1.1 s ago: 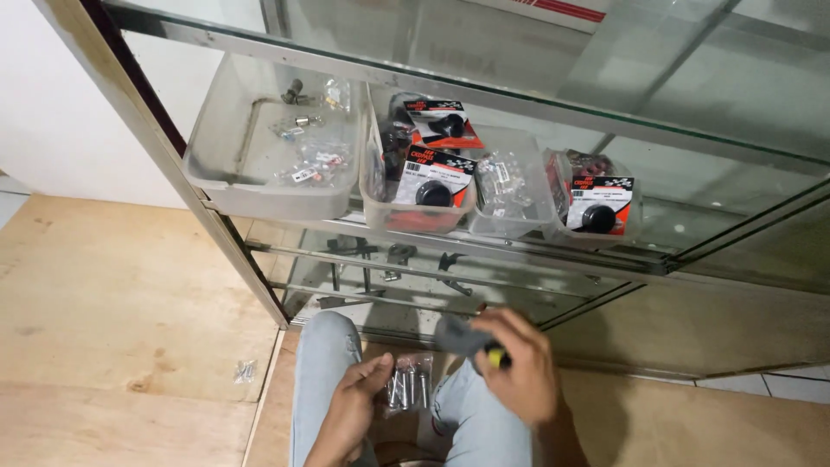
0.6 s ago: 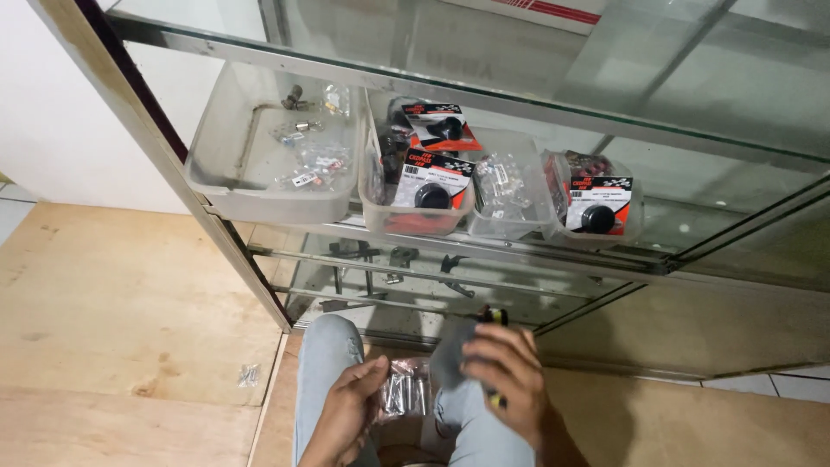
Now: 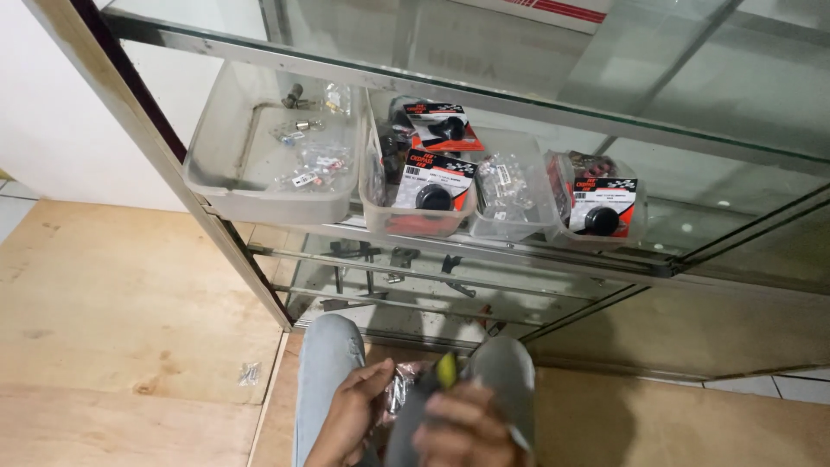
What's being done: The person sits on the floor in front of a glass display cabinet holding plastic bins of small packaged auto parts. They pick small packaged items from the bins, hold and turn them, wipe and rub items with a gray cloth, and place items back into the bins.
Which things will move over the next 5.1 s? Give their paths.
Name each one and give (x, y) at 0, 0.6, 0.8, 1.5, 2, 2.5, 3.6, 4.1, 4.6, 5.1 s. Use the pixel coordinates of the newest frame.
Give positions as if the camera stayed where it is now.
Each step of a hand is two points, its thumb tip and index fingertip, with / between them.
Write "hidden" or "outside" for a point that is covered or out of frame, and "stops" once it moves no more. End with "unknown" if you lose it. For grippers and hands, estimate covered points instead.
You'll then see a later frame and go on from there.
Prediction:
small clear bag of metal bolts: (402, 385) (394, 403) (409, 401) (396, 363) (389, 360) (394, 373) (391, 371) (394, 372) (391, 366) (388, 360)
gray cloth with yellow-black end: (421, 406) (422, 389) (456, 348) (415, 385) (422, 396) (421, 423) (410, 434) (413, 421) (398, 400) (409, 408)
left hand: (384, 364)/(393, 372) (390, 370)/(403, 380) (388, 369)/(397, 377) (376, 353)/(403, 361) (363, 350)/(393, 336) (372, 354)/(399, 355) (365, 357)/(393, 353) (368, 358)/(401, 359) (375, 368)/(403, 372) (362, 358)/(388, 347)
right hand: (445, 426)/(437, 421) (436, 408)/(437, 403) (455, 371)/(453, 371) (437, 422)/(426, 400) (442, 393)/(441, 373) (449, 427)/(444, 396) (428, 460)/(421, 428) (432, 445)/(422, 414) (432, 423)/(425, 393) (427, 420)/(424, 385)

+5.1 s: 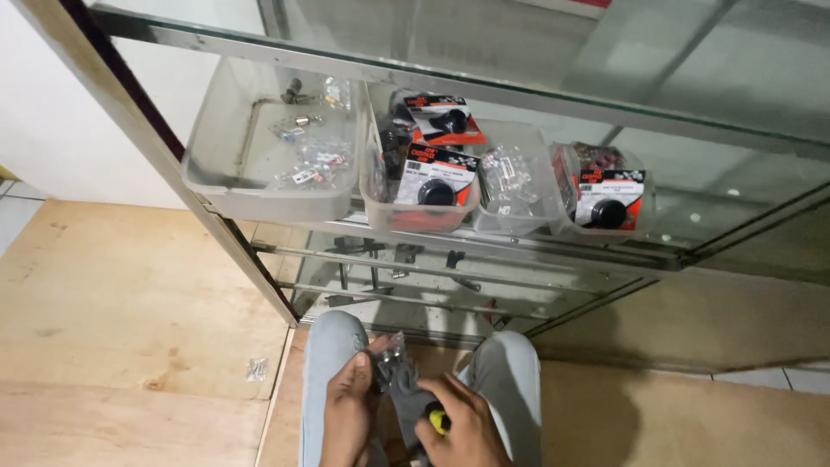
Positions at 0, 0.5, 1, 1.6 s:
gray cloth with yellow-black end: (412, 405) (417, 426) (416, 430) (423, 425)
right hand: (430, 417)/(427, 382) (440, 431)/(429, 401) (435, 439)/(425, 408) (454, 435)/(429, 358)

